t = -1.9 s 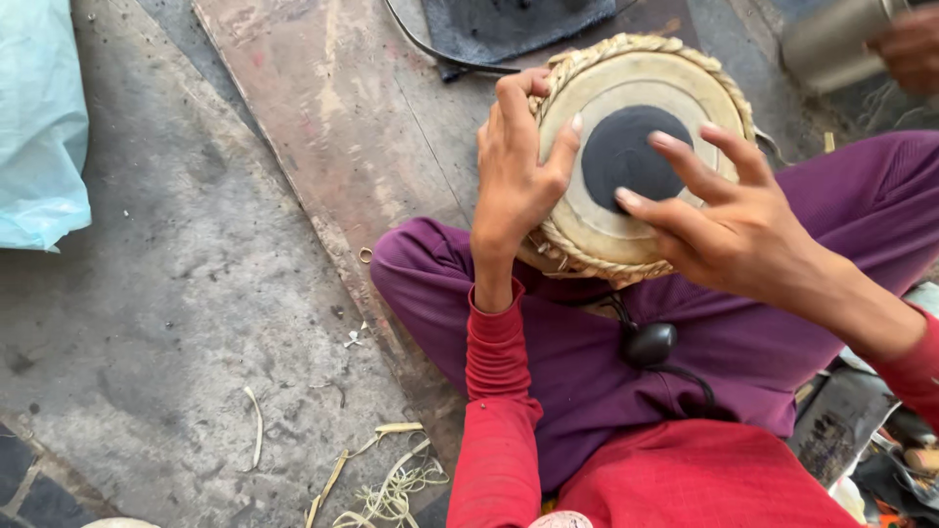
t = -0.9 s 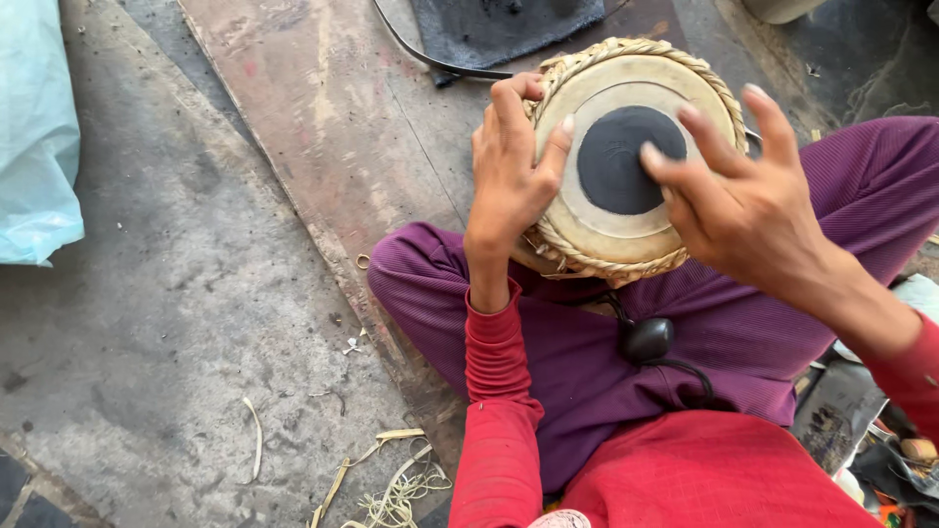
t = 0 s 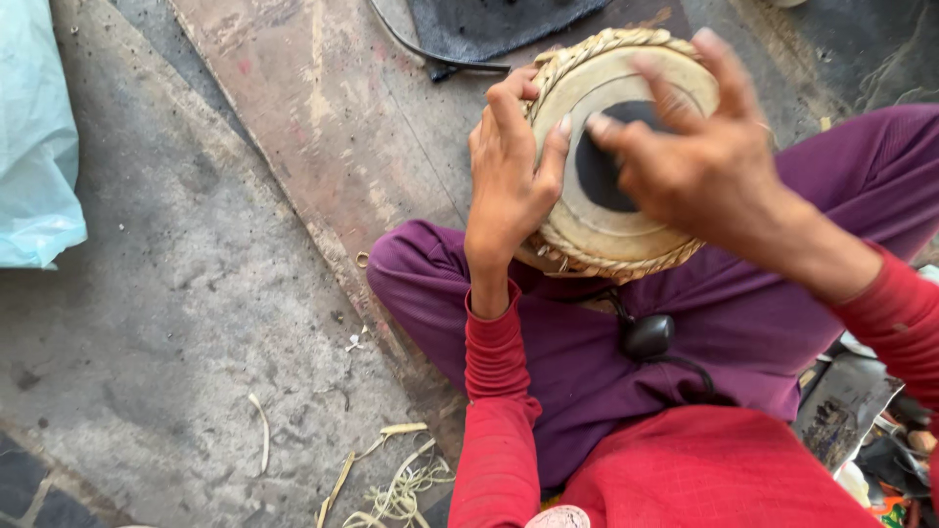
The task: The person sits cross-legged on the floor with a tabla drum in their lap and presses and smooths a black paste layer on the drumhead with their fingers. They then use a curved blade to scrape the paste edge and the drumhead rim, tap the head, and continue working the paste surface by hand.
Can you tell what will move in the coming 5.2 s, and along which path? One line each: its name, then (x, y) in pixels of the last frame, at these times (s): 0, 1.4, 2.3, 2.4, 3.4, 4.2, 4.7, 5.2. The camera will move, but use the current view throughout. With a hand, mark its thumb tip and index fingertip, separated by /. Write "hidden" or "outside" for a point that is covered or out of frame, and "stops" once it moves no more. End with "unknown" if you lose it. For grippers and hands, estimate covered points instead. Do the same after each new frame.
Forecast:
left hand: (563, 122)/(530, 82) (562, 120)/(528, 86) (540, 112)/(502, 72) (565, 99)/(536, 44) (542, 101)/(536, 57) (548, 105)/(546, 58) stops
right hand: (645, 172)/(618, 153) (654, 195)/(638, 165) (688, 156)/(661, 115) (673, 173)/(639, 147) (651, 194)/(607, 183) (641, 188)/(604, 165) (662, 211)/(623, 191) (679, 188)/(651, 158)

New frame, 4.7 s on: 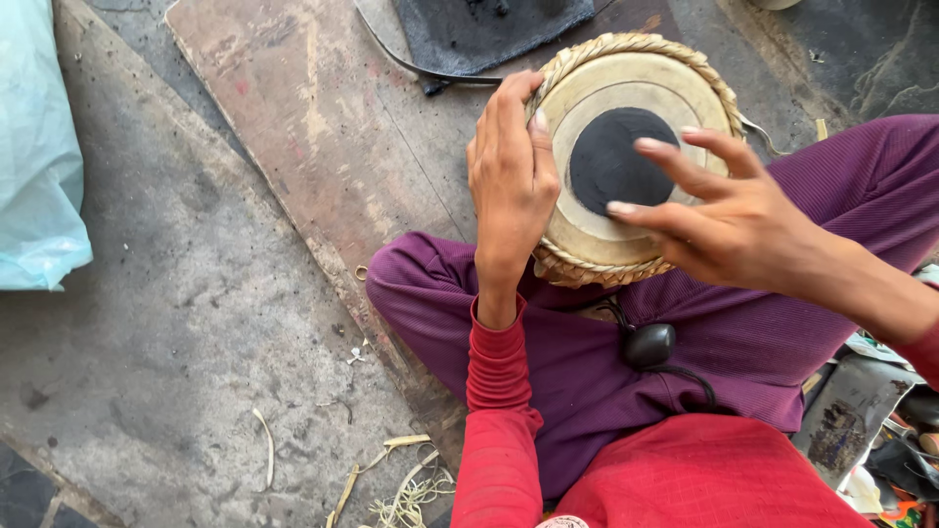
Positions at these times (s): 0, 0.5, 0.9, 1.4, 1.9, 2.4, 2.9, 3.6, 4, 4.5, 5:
left hand: (537, 120)/(531, 76) (535, 124)/(529, 76) (536, 123)/(530, 76) (536, 125)/(533, 79) (537, 124)/(534, 76) (533, 129)/(531, 80) (505, 125)/(478, 109) (526, 126)/(517, 78) (527, 127)/(516, 76) (528, 129)/(518, 79) (531, 134)/(521, 81)
right hand: (656, 221)/(617, 201) (673, 197)/(643, 168) (641, 173)/(612, 149) (629, 218)/(595, 198) (643, 221)/(618, 194) (666, 188)/(667, 147) (666, 181)/(648, 160) (638, 183)/(604, 163) (633, 222)/(593, 208) (651, 204)/(619, 178) (655, 182)/(623, 154)

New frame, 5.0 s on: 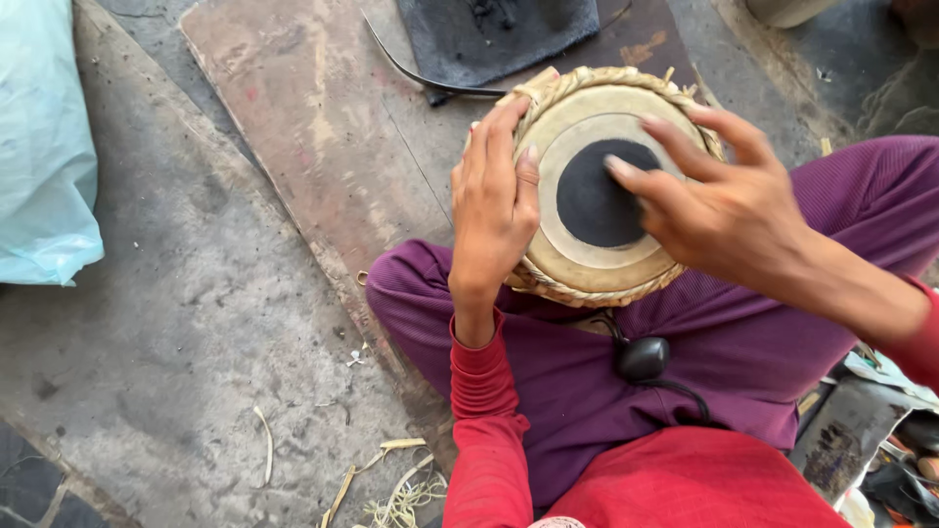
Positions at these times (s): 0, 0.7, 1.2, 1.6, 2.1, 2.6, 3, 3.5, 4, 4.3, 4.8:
right hand: (651, 202)/(619, 174) (653, 201)/(624, 171) (624, 224)/(585, 211) (636, 234)/(607, 211) (650, 205)/(640, 167) (632, 238)/(596, 228) (628, 209)/(593, 189) (637, 250)/(592, 236) (647, 221)/(623, 194) (636, 249)/(597, 229) (657, 203)/(636, 169)

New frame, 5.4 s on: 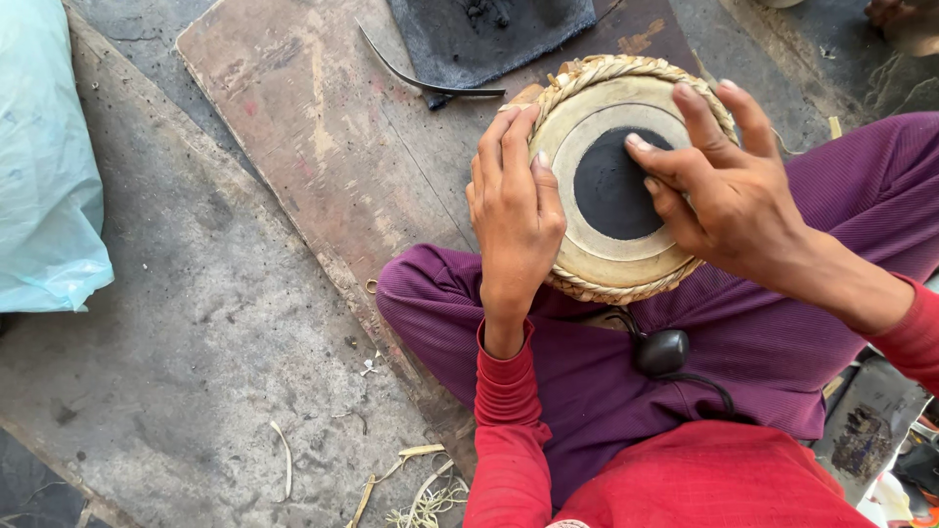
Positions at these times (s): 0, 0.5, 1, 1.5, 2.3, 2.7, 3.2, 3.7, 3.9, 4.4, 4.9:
curved metal blade: (417, 84) (417, 84) (417, 84) (417, 84) (417, 84) (417, 84) (417, 84) (417, 84) (417, 84) (394, 98) (522, 336)
left hand: (540, 162)/(529, 106) (539, 162)/(528, 107) (539, 165)/(529, 106) (537, 163)/(526, 108) (540, 162)/(529, 107) (541, 160)/(530, 105) (536, 158)/(527, 102) (503, 136)/(507, 99) (413, 118)/(401, 96) (444, 83)/(433, 84) (569, 270)/(575, 254)
right hand: (655, 173)/(640, 140) (642, 225)/(603, 204) (651, 201)/(636, 181) (638, 229)/(600, 217) (637, 217)/(601, 201) (653, 212)/(639, 188) (661, 191)/(647, 159) (653, 286)/(671, 202) (666, 303)/(716, 186) (665, 294)/(712, 203) (708, 315)/(760, 198)

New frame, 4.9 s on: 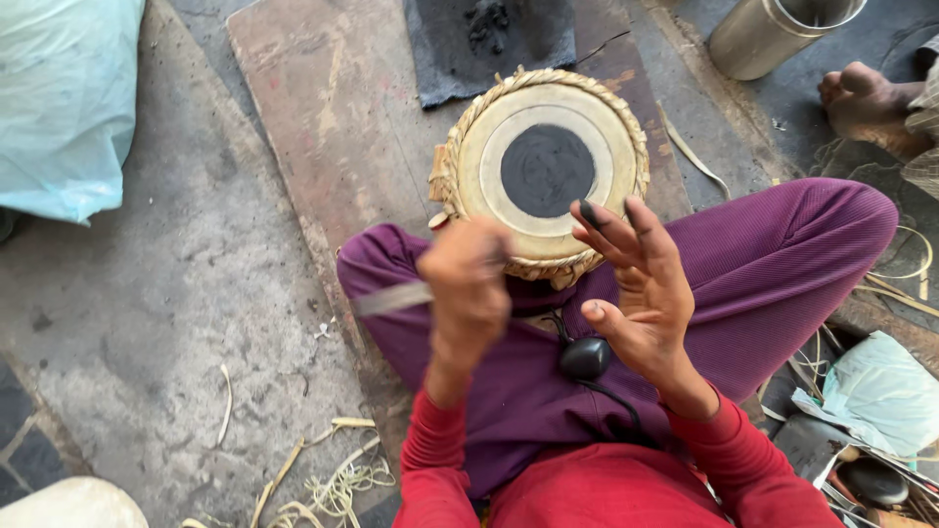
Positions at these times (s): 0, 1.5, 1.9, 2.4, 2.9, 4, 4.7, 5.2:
curved metal blade: (433, 290) (561, 343) (560, 346) (558, 333) (554, 326) (598, 332) (726, 232) (686, 187)
left hand: (482, 238)/(497, 233) (624, 312)/(577, 296) (625, 310)/(581, 296) (625, 301)/(581, 288) (603, 269)/(567, 265) (567, 246)/(570, 230) (487, 58)/(486, 77) unknown
right hand: (599, 304)/(652, 207) (666, 315)/(698, 281) (654, 324)/(702, 296) (673, 318)/(678, 274) (614, 295)/(642, 263) (596, 296)/(594, 294) (720, 220)/(708, 231) (702, 171)/(691, 178)

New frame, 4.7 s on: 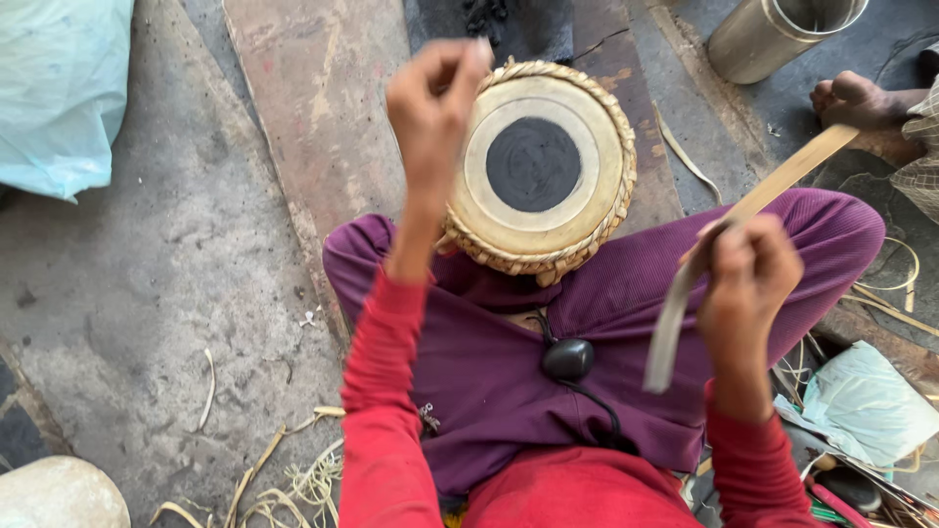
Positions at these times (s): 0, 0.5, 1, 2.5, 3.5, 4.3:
curved metal blade: (713, 241) (679, 192) (677, 197) (533, 112) (526, 127) (507, 112)
right hand: (707, 228)/(695, 238) (696, 177)/(684, 184) (695, 189)/(690, 191) (631, 174)/(623, 153) (626, 164)/(591, 139) (615, 135)/(576, 119)

